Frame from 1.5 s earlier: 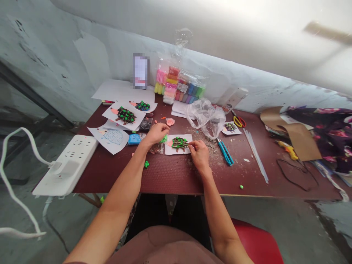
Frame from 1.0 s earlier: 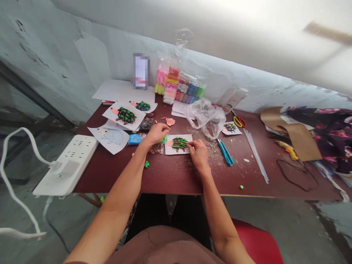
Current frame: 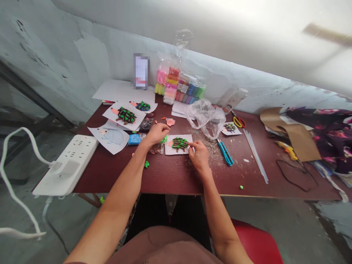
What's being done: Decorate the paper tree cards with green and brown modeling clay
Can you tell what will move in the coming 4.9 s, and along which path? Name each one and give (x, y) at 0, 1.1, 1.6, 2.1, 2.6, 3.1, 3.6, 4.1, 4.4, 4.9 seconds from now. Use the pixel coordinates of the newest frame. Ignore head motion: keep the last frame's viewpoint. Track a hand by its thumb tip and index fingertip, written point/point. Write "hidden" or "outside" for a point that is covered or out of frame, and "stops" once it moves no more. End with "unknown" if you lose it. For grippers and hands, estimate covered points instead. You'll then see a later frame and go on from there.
right hand: (191, 147)/(186, 144) (189, 145)/(187, 145) (190, 146)/(187, 146) (189, 145)/(186, 145) (189, 145)/(185, 145) (194, 143)/(191, 142) (194, 135)/(192, 134) (193, 137)/(190, 138) (195, 135)/(193, 134) (193, 137)/(190, 137)

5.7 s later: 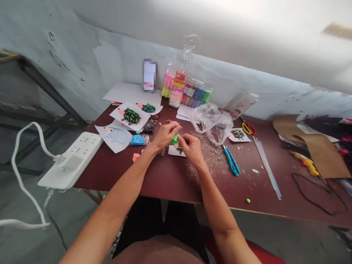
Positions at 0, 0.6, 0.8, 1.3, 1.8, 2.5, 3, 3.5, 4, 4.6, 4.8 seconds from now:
green clay in clear wrapper: (174, 139) (178, 136) (190, 127) (197, 130) stops
brown clay in clear wrapper: (161, 151) (161, 151) (161, 151) (161, 151) (161, 151) (153, 149) (166, 137) (166, 132) (166, 131) (165, 131) (166, 135)
left hand: (180, 127)/(182, 130) (179, 124)/(180, 128) (166, 117)/(167, 119) (164, 130)/(168, 121) (168, 132)/(172, 128) (160, 122)/(165, 120) (174, 127)/(173, 132) (172, 128)/(173, 124) (175, 125)/(170, 127) (173, 126)/(173, 126) (175, 129)/(173, 131)
right hand: (179, 136)/(179, 144) (185, 134)/(186, 143) (198, 128)/(195, 136) (207, 132)/(209, 132) (190, 131)/(189, 134) (161, 153)/(161, 149) (172, 140)/(170, 141) (188, 132)/(185, 130) (179, 134)/(175, 133) (181, 129)/(178, 129) (179, 131)/(179, 131)

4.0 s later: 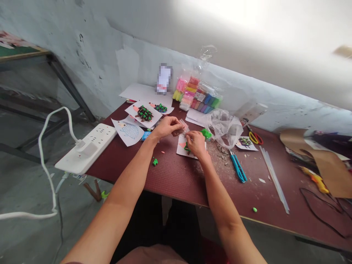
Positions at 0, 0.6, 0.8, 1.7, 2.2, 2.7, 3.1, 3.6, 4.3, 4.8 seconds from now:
brown clay in clear wrapper: (180, 129) (180, 128) (181, 131) (182, 133) (183, 134) (184, 134) (183, 135) stops
left hand: (186, 125)/(181, 127) (184, 126)/(184, 127) (187, 129)/(184, 132) (184, 137)/(185, 135) (185, 134)/(184, 135) (189, 135)/(185, 136) (189, 134)/(186, 137) (188, 134)/(186, 132) (186, 138)/(186, 138) (188, 139)/(187, 137)
right hand: (187, 135)/(184, 135) (192, 130)/(189, 130) (190, 132)/(189, 132) (188, 135)/(187, 135) (187, 135)/(186, 136) (187, 136)/(190, 141) (189, 135)/(190, 141) (188, 138)/(188, 137) (188, 136)/(187, 138) (185, 139)/(185, 141)

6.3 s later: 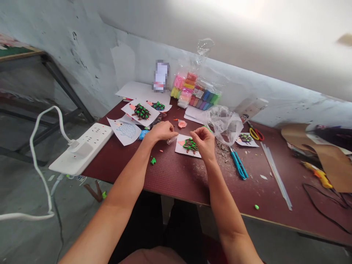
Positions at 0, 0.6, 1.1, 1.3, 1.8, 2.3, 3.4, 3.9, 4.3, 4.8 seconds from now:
small pinch of brown clay: (191, 132) (191, 132) (188, 131) (186, 131) (192, 129) (187, 132) (185, 136) (180, 139) (180, 139) hidden
left hand: (175, 134)/(171, 137) (169, 129)/(171, 130) (194, 132)/(187, 139) (193, 131)/(185, 135) (191, 128)/(182, 132) (195, 130)/(185, 140) (176, 135)/(180, 135) (176, 143)/(178, 141) stops
right hand: (190, 130)/(194, 135) (190, 131)/(190, 134) (189, 132)/(188, 133) (187, 132)/(185, 131) (192, 131)/(190, 129) (187, 132)/(186, 132) (187, 137)/(183, 137) (181, 138)/(179, 140) stops

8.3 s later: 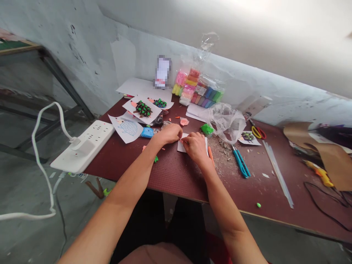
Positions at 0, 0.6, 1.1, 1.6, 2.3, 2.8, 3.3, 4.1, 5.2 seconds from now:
left hand: (177, 138)/(180, 139) (174, 138)/(179, 140) (176, 134)/(180, 136) (179, 133)/(183, 134) (189, 132)/(187, 126) (190, 132)/(189, 132) (190, 133)/(191, 133) (186, 126)/(180, 132) (178, 132)/(182, 133)
right hand: (183, 140)/(180, 142) (182, 141)/(180, 143) (183, 140)/(181, 143) (186, 137)/(184, 138) (187, 131)/(185, 132) (188, 132)/(186, 134) (190, 134)/(189, 137) (186, 133)/(187, 142) (184, 137)/(181, 139)

